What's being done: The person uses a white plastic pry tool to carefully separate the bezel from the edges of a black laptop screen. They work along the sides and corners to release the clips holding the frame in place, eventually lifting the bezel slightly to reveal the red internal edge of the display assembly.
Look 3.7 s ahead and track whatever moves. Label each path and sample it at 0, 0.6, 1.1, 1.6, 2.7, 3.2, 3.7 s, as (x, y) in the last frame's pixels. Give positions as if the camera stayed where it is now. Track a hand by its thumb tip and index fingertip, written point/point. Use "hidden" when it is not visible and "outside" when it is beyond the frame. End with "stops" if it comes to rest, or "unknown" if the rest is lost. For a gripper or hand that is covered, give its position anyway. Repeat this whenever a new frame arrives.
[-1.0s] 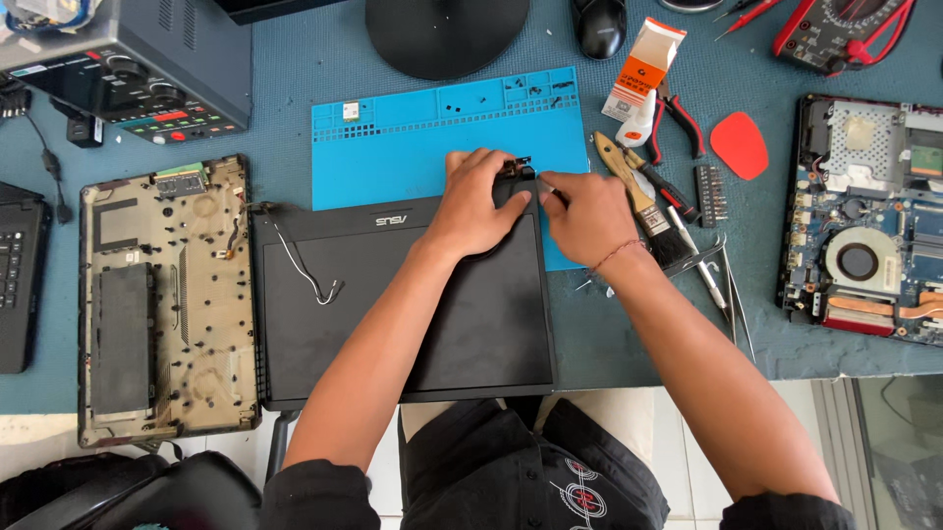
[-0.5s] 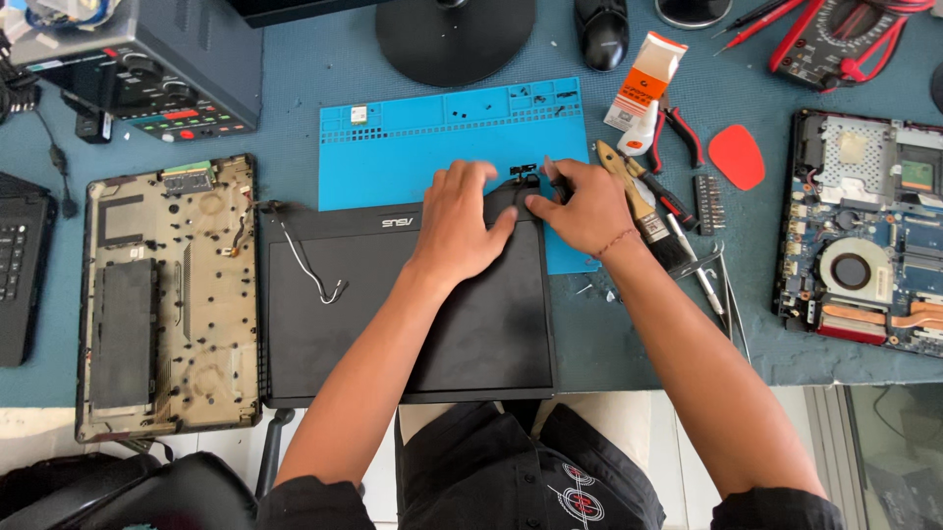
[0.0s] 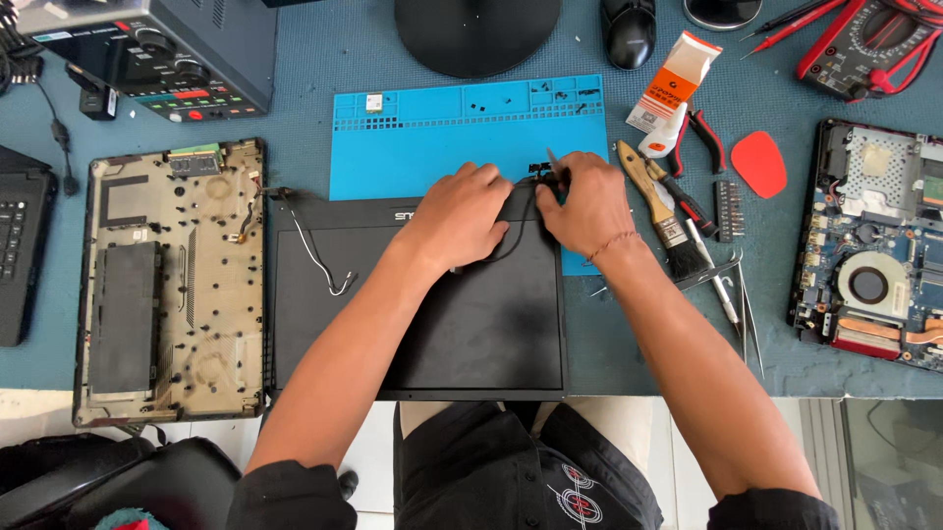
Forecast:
pry tool with flat blade and black handle: (558, 169) (557, 153) (577, 199) (558, 204) (582, 216) stops
left hand: (498, 226)/(502, 195) (503, 224)/(497, 208) (502, 222)/(493, 206) (502, 223)/(495, 209) (564, 231)/(521, 173) (562, 232)/(524, 178) (564, 232)/(526, 180)
right hand: (545, 189)/(557, 178) (548, 173)/(563, 179) (557, 217)/(565, 220) (550, 227)/(567, 228) (600, 210)/(586, 210) (594, 224)/(584, 214) (598, 226)/(587, 214)

